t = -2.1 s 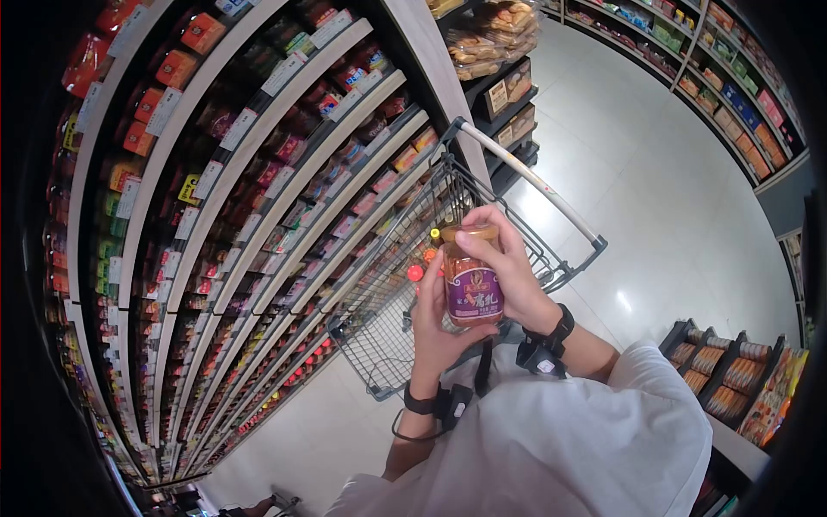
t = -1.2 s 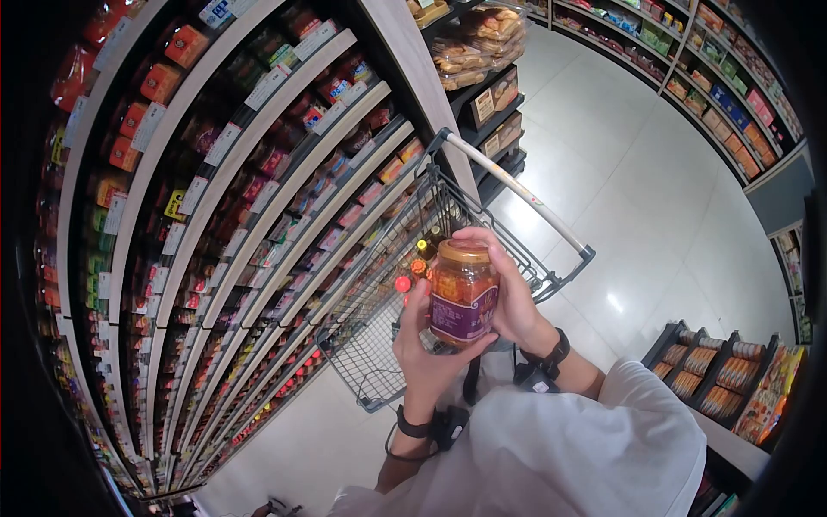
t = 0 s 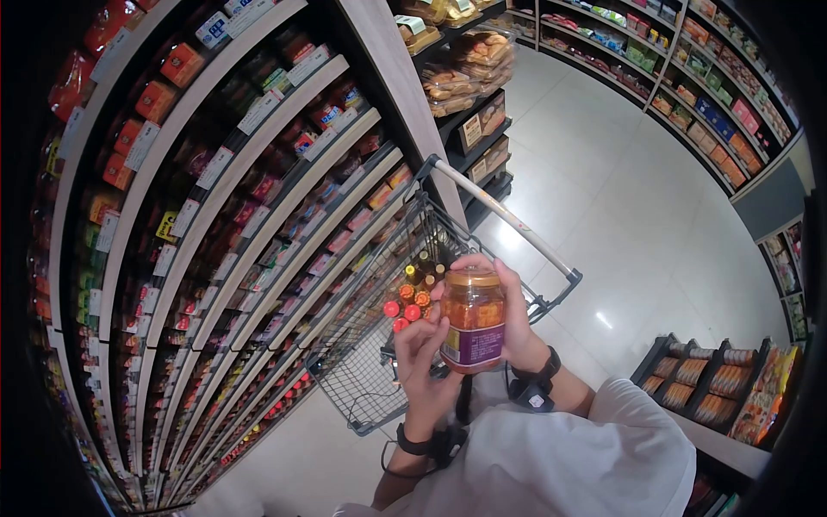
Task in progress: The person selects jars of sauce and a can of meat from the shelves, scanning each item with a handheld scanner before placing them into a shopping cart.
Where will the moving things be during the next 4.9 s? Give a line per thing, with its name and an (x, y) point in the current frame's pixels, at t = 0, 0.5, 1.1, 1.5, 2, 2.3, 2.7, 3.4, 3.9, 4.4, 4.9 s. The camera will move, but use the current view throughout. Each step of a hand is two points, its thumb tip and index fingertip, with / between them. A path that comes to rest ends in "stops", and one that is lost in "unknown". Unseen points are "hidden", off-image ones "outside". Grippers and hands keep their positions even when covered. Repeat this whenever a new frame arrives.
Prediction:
sauce jar with purple label and gold lid: (473, 321) (471, 324) (476, 330) (478, 330) (469, 327) (462, 320) (462, 316) (450, 329) (460, 321) (430, 337) (450, 348)
left hand: (474, 355)/(444, 320) (472, 355)/(438, 321) (481, 363)/(443, 320) (477, 362)/(443, 324) (464, 356)/(432, 321) (461, 357)/(420, 321) (465, 356)/(428, 315) (427, 364)/(430, 335) (416, 386)/(408, 379) (392, 399)/(390, 401) (393, 398)/(391, 403)
right hand: (498, 258)/(454, 268) (499, 267)/(459, 271) (512, 261)/(455, 281) (510, 265)/(457, 281) (502, 267)/(456, 268) (491, 278)/(452, 255) (481, 271)/(451, 260) (462, 282)/(440, 286) (453, 327)/(463, 301) (421, 346)/(432, 326) (439, 348)/(447, 337)

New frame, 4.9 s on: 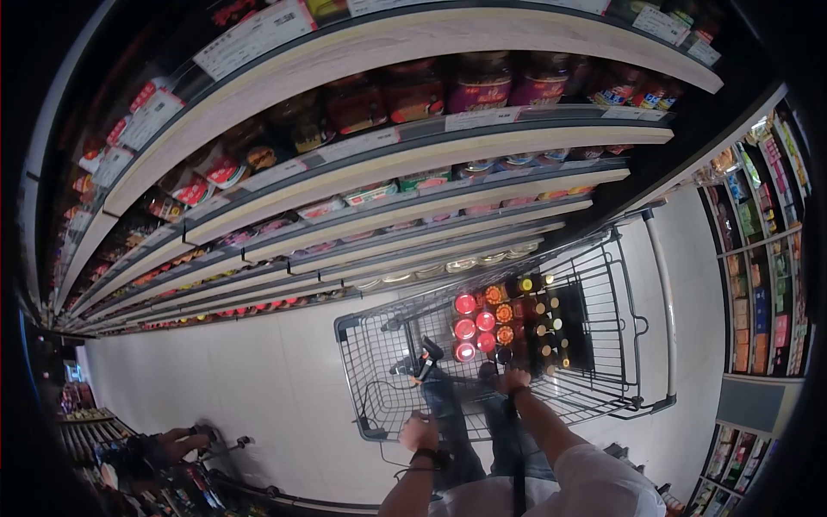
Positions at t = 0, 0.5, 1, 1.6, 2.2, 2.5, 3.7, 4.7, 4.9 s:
glass jar with green checkered lid: (703, 28) (703, 28) (703, 28) (703, 28) (703, 28) (703, 28) (703, 28) (735, 40) hidden
left hand: (431, 417)/(424, 419) (430, 418)/(422, 420) (435, 425)/(431, 422) (474, 443)/(448, 428) (467, 448)/(449, 435) (460, 449)/(449, 437) (459, 447)/(446, 434) (454, 443)/(443, 428) (454, 442)/(445, 428)
right hand: (496, 378)/(507, 368) (507, 379)/(510, 374) (565, 405)/(563, 386) (580, 408)/(585, 407) (538, 447)/(551, 424) (530, 447)/(545, 430) (779, 165)/(766, 141) unknown

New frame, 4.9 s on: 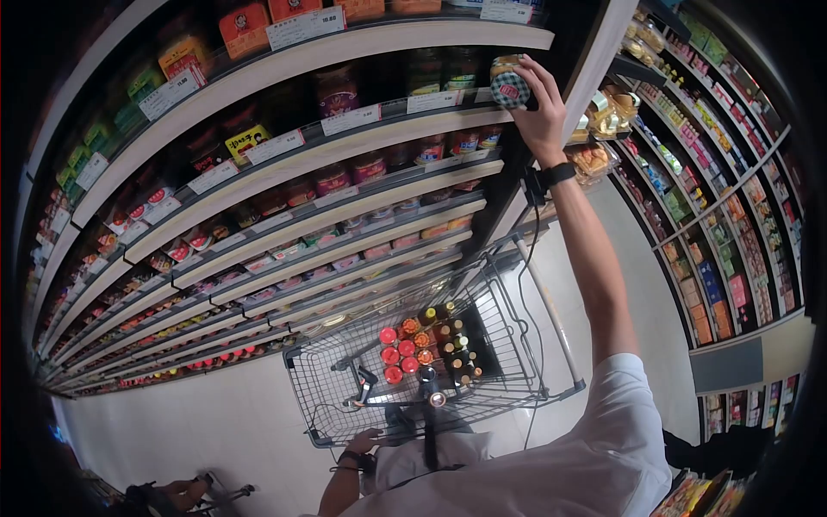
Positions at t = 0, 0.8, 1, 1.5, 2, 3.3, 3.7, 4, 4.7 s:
glass jar with green checkered lid: (510, 83) (451, 450) (425, 469) (388, 480) (393, 480) (403, 476) (404, 475) (404, 470) (413, 479)
left hand: (387, 440)/(380, 431) (434, 468)/(439, 419) (422, 482)/(416, 439) (400, 502)/(362, 441) (404, 503)/(367, 442) (403, 491)/(395, 469) (402, 487)/(396, 465) (405, 486)/(399, 457) (417, 499)/(399, 460)
right hand: (511, 99)/(517, 69) (452, 439)/(469, 416) (423, 459)/(442, 436) (382, 513)/(422, 454) (387, 509)/(421, 455) (380, 509)/(432, 450) (379, 508)/(430, 449) (393, 502)/(431, 442) (400, 512)/(437, 450)

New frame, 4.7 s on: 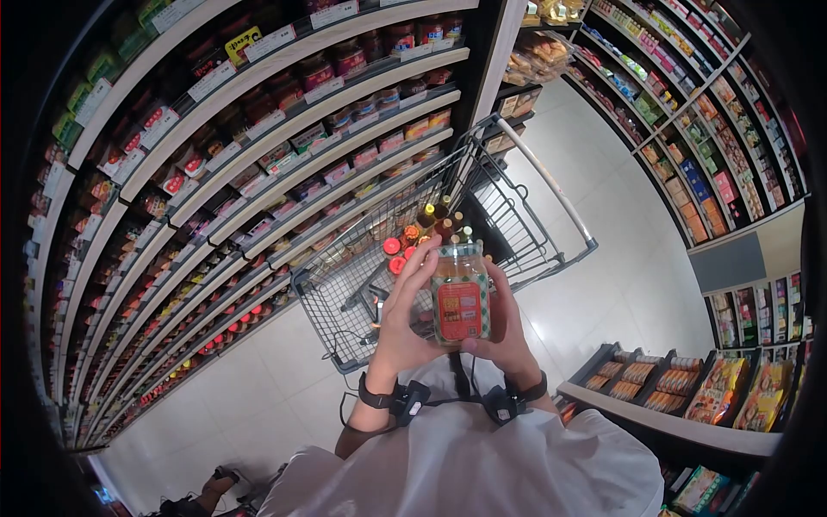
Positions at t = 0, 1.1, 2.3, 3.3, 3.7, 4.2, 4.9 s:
glass jar with green checkered lid: (461, 293) (462, 298) (483, 324) (480, 321) (478, 320) (484, 318) (485, 322)
left hand: (472, 334)/(441, 253) (471, 334)/(447, 258) (485, 359)/(472, 275) (482, 350)/(469, 277) (485, 352)/(474, 292) (491, 352)/(482, 294) (504, 364)/(465, 275)
right hand: (458, 346)/(476, 258) (460, 347)/(479, 262) (518, 278)/(457, 289) (516, 275)/(454, 284) (511, 273)/(451, 281) (515, 273)/(457, 280) (514, 290)/(469, 274)

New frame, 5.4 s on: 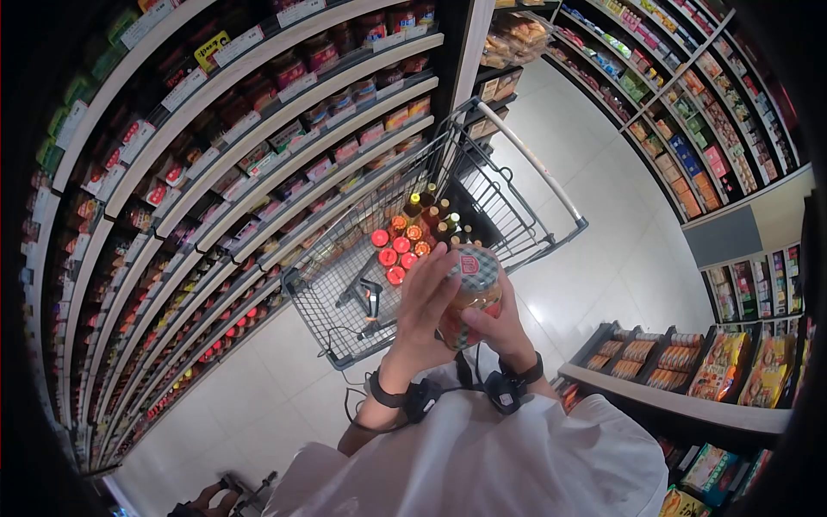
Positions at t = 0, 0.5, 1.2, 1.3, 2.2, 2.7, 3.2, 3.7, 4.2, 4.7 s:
glass jar with green checkered lid: (470, 295) (471, 301) (472, 299) (472, 299) (517, 269) (476, 246) (422, 244) (412, 261) (430, 274) (430, 274)
left hand: (473, 325)/(455, 267) (477, 333)/(454, 259) (475, 333)/(456, 263) (477, 333)/(459, 263) (326, 306)/(314, 294) (354, 339)/(322, 352) (353, 340)/(326, 350) (360, 345)/(333, 354) (361, 343)/(329, 350) (358, 347)/(323, 355)
right hand: (462, 314)/(463, 249) (505, 287)/(446, 269) (502, 271)/(445, 269) (503, 272)/(446, 269) (543, 252)/(514, 233) (463, 242)/(473, 222) (418, 270)/(420, 247) (416, 279)/(406, 272) (415, 279)/(407, 276) (454, 268)/(459, 260)

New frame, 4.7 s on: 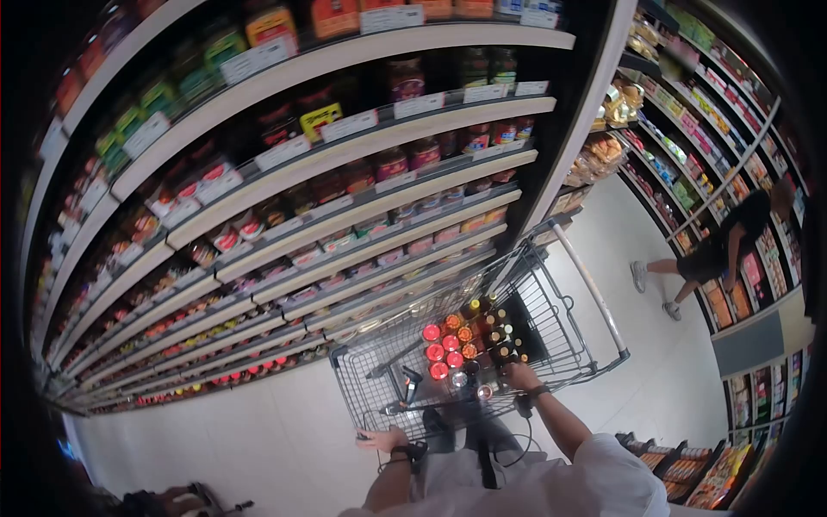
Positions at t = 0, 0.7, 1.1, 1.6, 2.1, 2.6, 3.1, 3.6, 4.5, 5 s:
metal wire shopping cart: (465, 345) (469, 345) (479, 345) (483, 343) (487, 343) (487, 341) (492, 332) (500, 321) stops
left hand: (387, 430)/(353, 430) (378, 440)/(357, 437) (392, 444)/(371, 443) (399, 444)/(382, 444) (393, 434)/(387, 439) (395, 430)/(390, 437) (403, 424)/(394, 430) (418, 416)/(409, 421) (402, 427)/(400, 425) (403, 474)/(404, 475)
right hand: (498, 381)/(502, 373) (510, 413)/(523, 404) (520, 412)/(535, 404) (526, 407)/(538, 399) (532, 401)/(549, 386) (535, 398)/(551, 385) (539, 389)/(550, 378) (545, 371)/(563, 359) (428, 264)/(423, 250) (373, 231)/(377, 226)

